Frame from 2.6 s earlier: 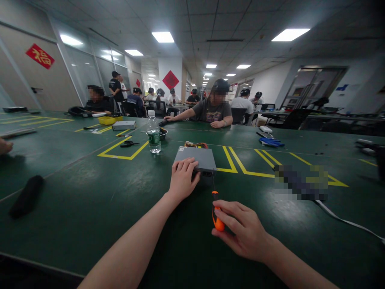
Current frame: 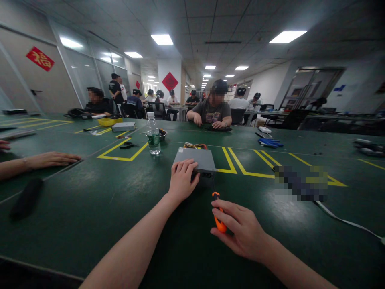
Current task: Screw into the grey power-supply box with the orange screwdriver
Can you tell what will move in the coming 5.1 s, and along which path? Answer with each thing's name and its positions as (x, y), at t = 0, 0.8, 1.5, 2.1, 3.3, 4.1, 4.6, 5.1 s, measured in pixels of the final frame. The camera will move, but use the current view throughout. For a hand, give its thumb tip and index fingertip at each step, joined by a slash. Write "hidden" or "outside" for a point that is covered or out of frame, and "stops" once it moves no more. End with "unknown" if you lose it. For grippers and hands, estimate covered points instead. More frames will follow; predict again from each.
orange and black screwdriver: (218, 208) (215, 207) (214, 208) (220, 209) (221, 208) (217, 209) (208, 208) (209, 209)
right hand: (216, 229)/(212, 214) (215, 232)/(212, 214) (215, 233)/(207, 213) (215, 220)/(215, 213) (223, 233)/(216, 209) (216, 234)/(211, 214) (209, 238)/(207, 216) (208, 235)/(206, 215)

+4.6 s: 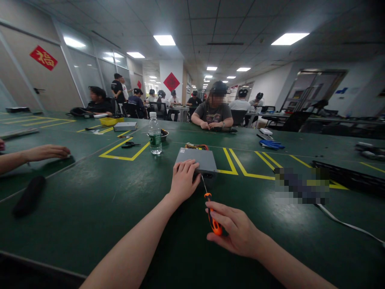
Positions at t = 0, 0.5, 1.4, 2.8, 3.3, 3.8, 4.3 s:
orange and black screwdriver: (211, 209) (211, 209) (210, 210) (206, 208) (201, 209) (205, 208) (206, 208)
right hand: (211, 238)/(209, 216) (210, 235)/(208, 215) (208, 235)/(206, 220) (205, 234)/(204, 218) (198, 236)/(197, 220) (201, 235)/(201, 218) (204, 235)/(203, 216)

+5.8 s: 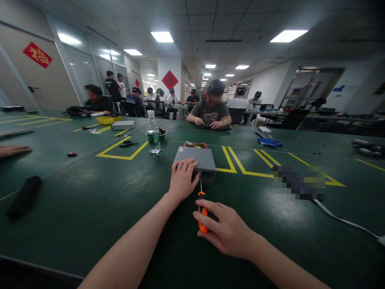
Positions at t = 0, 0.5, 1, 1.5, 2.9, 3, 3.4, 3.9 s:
orange and black screwdriver: (203, 208) (203, 208) (204, 208) (204, 208) (220, 206) stops
right hand: (202, 232)/(195, 216) (200, 236)/(198, 215) (201, 235)/(200, 217) (201, 236)/(201, 217) (219, 224)/(212, 210) (219, 223)/(213, 209) (220, 221)/(214, 209) (217, 229)/(218, 216)

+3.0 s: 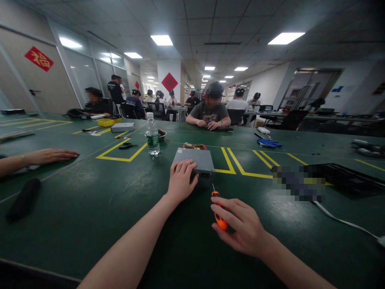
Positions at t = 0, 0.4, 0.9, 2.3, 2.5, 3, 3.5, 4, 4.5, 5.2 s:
right hand: (217, 223)/(211, 210) (217, 222)/(211, 209) (215, 230)/(215, 217) (216, 238)/(210, 212) (216, 233)/(209, 217) (213, 234)/(205, 217) (214, 232)/(210, 217) (213, 234)/(210, 219) (211, 235)/(210, 220) (211, 234)/(203, 217)

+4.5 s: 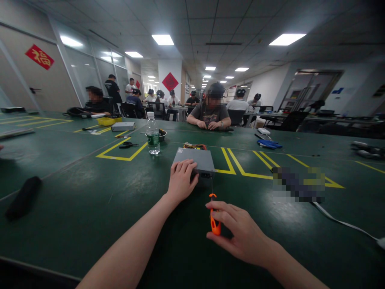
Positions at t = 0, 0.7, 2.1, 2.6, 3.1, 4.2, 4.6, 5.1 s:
orange and black screwdriver: (214, 209) (212, 209) (210, 209) (209, 210) (205, 211) (201, 211) (202, 209) (202, 207)
right hand: (212, 235)/(210, 220) (211, 234)/(203, 217) (210, 235)/(200, 220) (207, 234)/(202, 220) (207, 237)/(204, 223) (200, 239)/(194, 223) (203, 233)/(191, 218) (199, 236)/(201, 218)

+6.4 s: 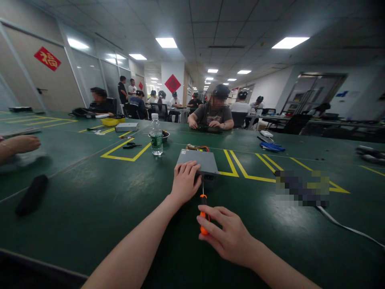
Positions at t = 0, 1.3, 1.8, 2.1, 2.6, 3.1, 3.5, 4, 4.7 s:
right hand: (204, 232)/(199, 220) (202, 237)/(198, 221) (203, 237)/(198, 218) (200, 239)/(198, 221) (201, 238)/(199, 220) (199, 238)/(199, 219) (200, 238)/(198, 220) (199, 240)/(199, 220) (204, 235)/(200, 217)

